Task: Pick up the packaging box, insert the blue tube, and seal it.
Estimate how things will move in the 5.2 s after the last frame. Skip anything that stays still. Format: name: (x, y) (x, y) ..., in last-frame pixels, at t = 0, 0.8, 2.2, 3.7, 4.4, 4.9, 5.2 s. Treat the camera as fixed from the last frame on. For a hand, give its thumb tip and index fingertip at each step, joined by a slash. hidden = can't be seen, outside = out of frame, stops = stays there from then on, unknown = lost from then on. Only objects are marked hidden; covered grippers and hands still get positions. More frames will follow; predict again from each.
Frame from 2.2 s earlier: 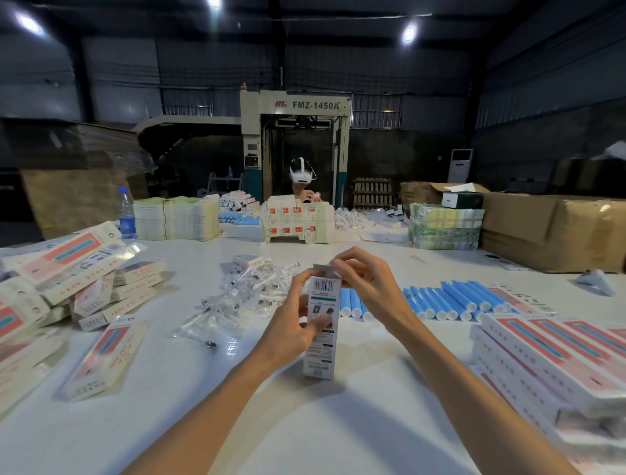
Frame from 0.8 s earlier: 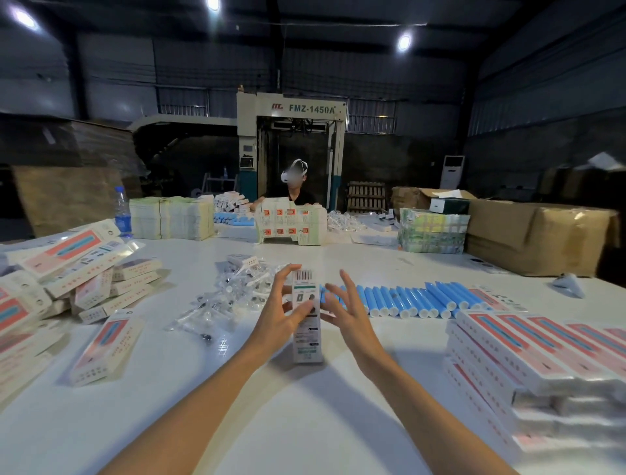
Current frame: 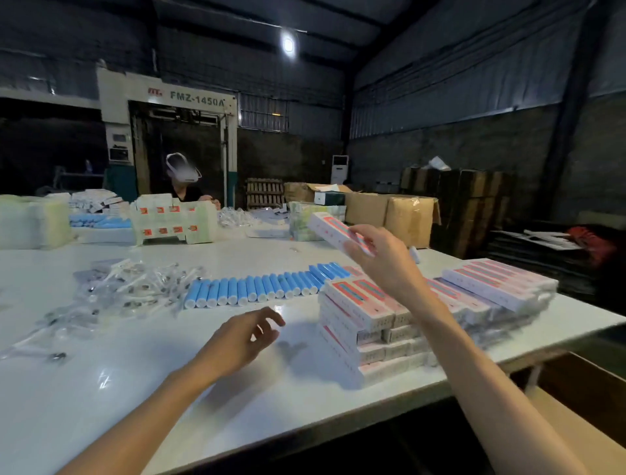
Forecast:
white and pink packaging box: (342, 236) (467, 287) hidden hidden hidden hidden hidden
white and pink packaging box: hidden hidden outside (170, 311) (168, 314) stops
blue tube: hidden hidden hidden (286, 283) (250, 216) (206, 236) (197, 255)
left hand: (277, 331)/(283, 326) (278, 344)/(282, 345) outside (194, 285)/(195, 283) stops
right hand: (347, 241)/(348, 231) (452, 281)/(460, 273) (195, 313)/(182, 306) (291, 297)/(287, 289) (241, 228)/(248, 224) (195, 239)/(211, 211) (188, 260)/(196, 246)

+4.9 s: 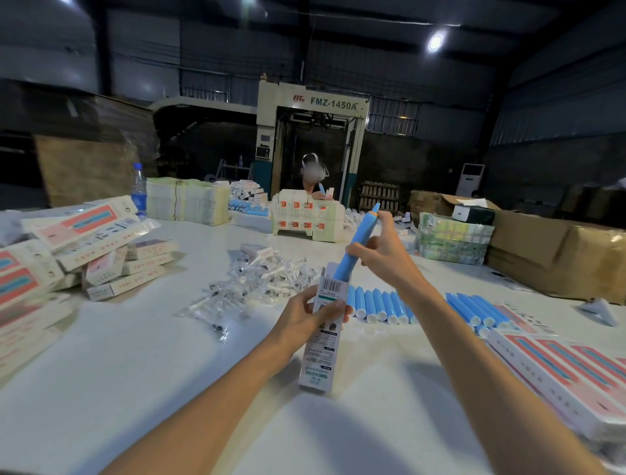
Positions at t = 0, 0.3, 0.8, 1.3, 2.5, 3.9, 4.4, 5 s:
white and pink packaging box: (324, 331) (322, 327) (269, 304) (267, 301) (322, 324) stops
blue tube: (358, 244) (344, 262) hidden hidden hidden hidden hidden hidden
brush head in clear wrapper: hidden hidden hidden (297, 292) (334, 268) hidden hidden hidden
left hand: (343, 297)/(340, 291) (342, 292)/(339, 286) (268, 272)/(266, 274) (269, 269)/(268, 269) (341, 292)/(336, 283) (341, 293)/(328, 273) (346, 295)/(332, 271) (347, 295)/(327, 265)
right hand: (347, 245)/(366, 217) (335, 266)/(343, 252) (332, 297)/(322, 286) (302, 307)/(298, 306) (338, 265)/(331, 261) (345, 263)/(344, 264) (349, 258)/(346, 268) (341, 269)/(339, 275)

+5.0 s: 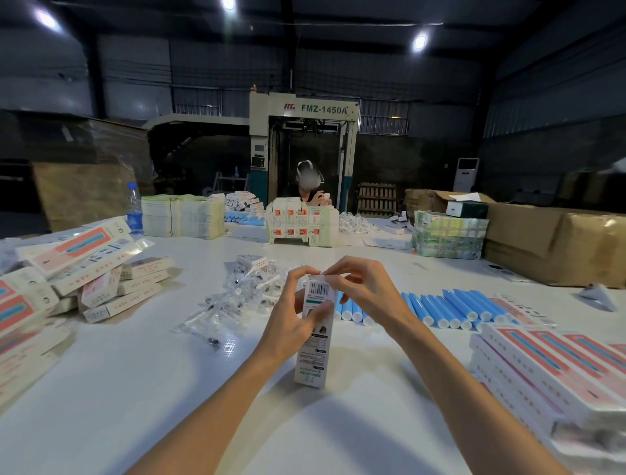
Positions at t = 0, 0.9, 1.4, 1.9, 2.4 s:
white and pink packaging box: (315, 331) (316, 333) (319, 342) (341, 337) (560, 308)
left hand: (336, 300)/(315, 272) (328, 294)/(318, 270) (329, 294)/(323, 279) (331, 293)/(332, 282) (343, 368)/(355, 370)
right hand: (329, 275)/(327, 280) (337, 287)/(324, 278) (338, 291)/(332, 281) (346, 319)/(333, 311) (550, 315)/(573, 310)

